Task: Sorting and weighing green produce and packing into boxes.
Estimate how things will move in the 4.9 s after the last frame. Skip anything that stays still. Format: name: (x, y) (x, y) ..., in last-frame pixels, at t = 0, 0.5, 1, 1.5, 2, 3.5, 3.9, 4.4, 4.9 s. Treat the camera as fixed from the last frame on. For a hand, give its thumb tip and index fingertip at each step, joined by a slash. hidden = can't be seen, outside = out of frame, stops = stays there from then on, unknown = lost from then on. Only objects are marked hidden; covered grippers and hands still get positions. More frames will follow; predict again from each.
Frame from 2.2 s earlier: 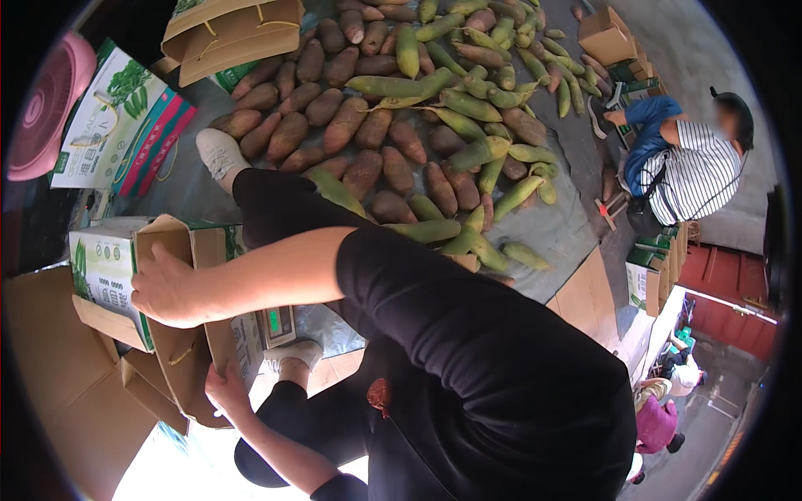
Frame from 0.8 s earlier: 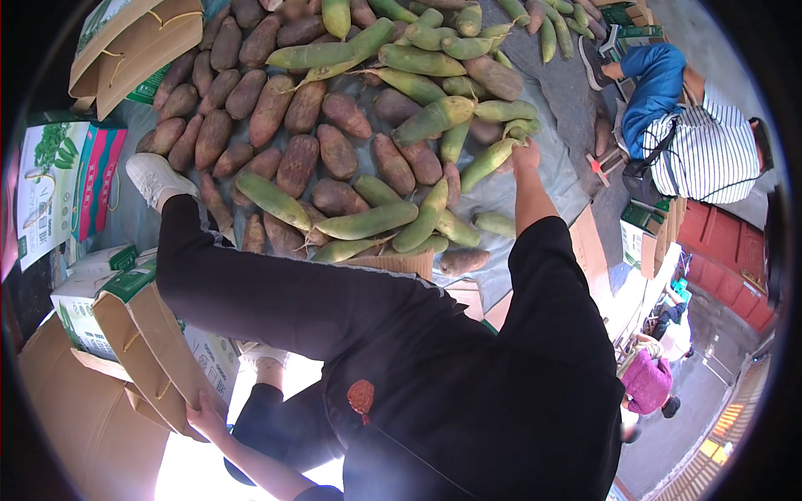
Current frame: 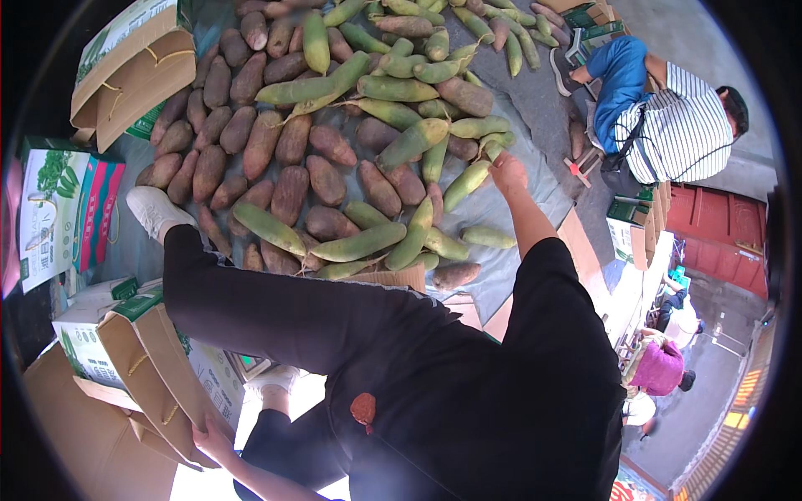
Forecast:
green radish: (466, 184) (463, 190) (423, 174) (345, 168) (85, 269) hidden hidden hidden hidden
right hand: (491, 168)/(496, 164) (483, 174)/(486, 172) (460, 162)/(462, 160) (368, 141)/(370, 134) (73, 180)/(66, 167) (456, 118)/(458, 120) (447, 118)/(449, 121) (440, 136)/(443, 129) (447, 153)/(450, 149)

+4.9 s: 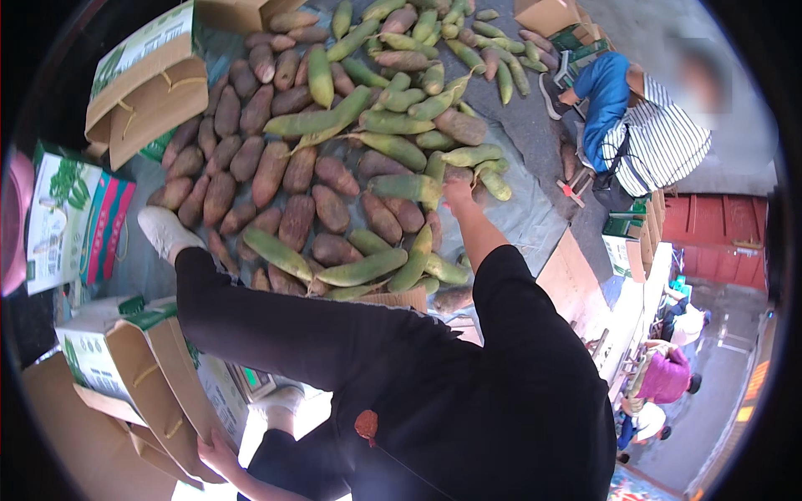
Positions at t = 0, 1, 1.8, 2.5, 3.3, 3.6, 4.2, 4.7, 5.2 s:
thick green radish: (405, 188) (414, 183) (424, 176) (374, 158) (134, 362) hidden hidden hidden (190, 367)
long green radish: (415, 261) (415, 261) (415, 261) (415, 261) (415, 261) (415, 261) (415, 261) (409, 262) (377, 192)
left hand: (212, 434)/(203, 430) (212, 426)/(205, 422) (215, 447)/(207, 445) (225, 425)/(224, 421) (221, 427)/(215, 423) (220, 429)/(214, 426) (215, 433)/(205, 428) (214, 437)/(206, 432) (225, 430)/(218, 426)
right hand: (438, 182)/(441, 178) (449, 201)/(448, 193) (436, 211)/(434, 203) (388, 142)/(388, 134) (107, 389)/(105, 379) (124, 356)/(120, 341) (417, 230)/(418, 222) (409, 246)/(429, 218) (379, 185)/(382, 156)

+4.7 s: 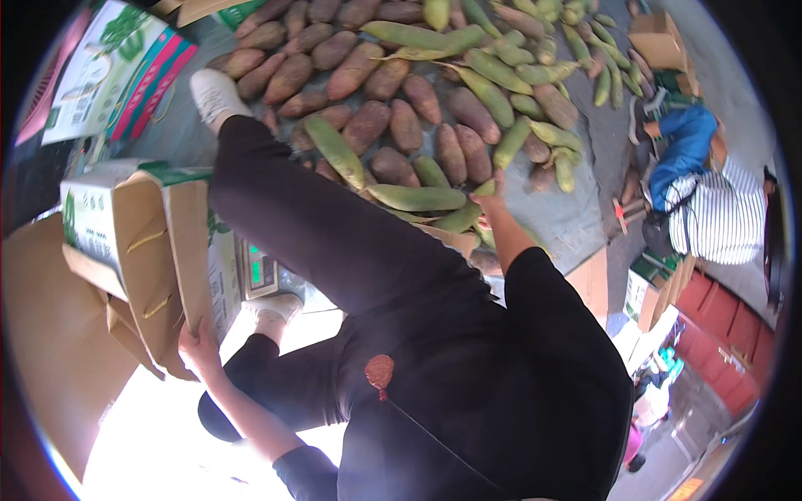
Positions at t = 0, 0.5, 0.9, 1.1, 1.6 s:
long green radish: (466, 212) (475, 130) (170, 102) (136, 192) (175, 251)
left hand: (200, 322)/(193, 314) (215, 317)/(209, 311) (217, 312)/(214, 308) (217, 312)/(215, 309) (213, 311)/(204, 304)
right hand: (470, 197)/(498, 180) (478, 124)/(492, 98) (175, 107)/(162, 23) (116, 250)/(87, 187) (158, 190)/(148, 163)

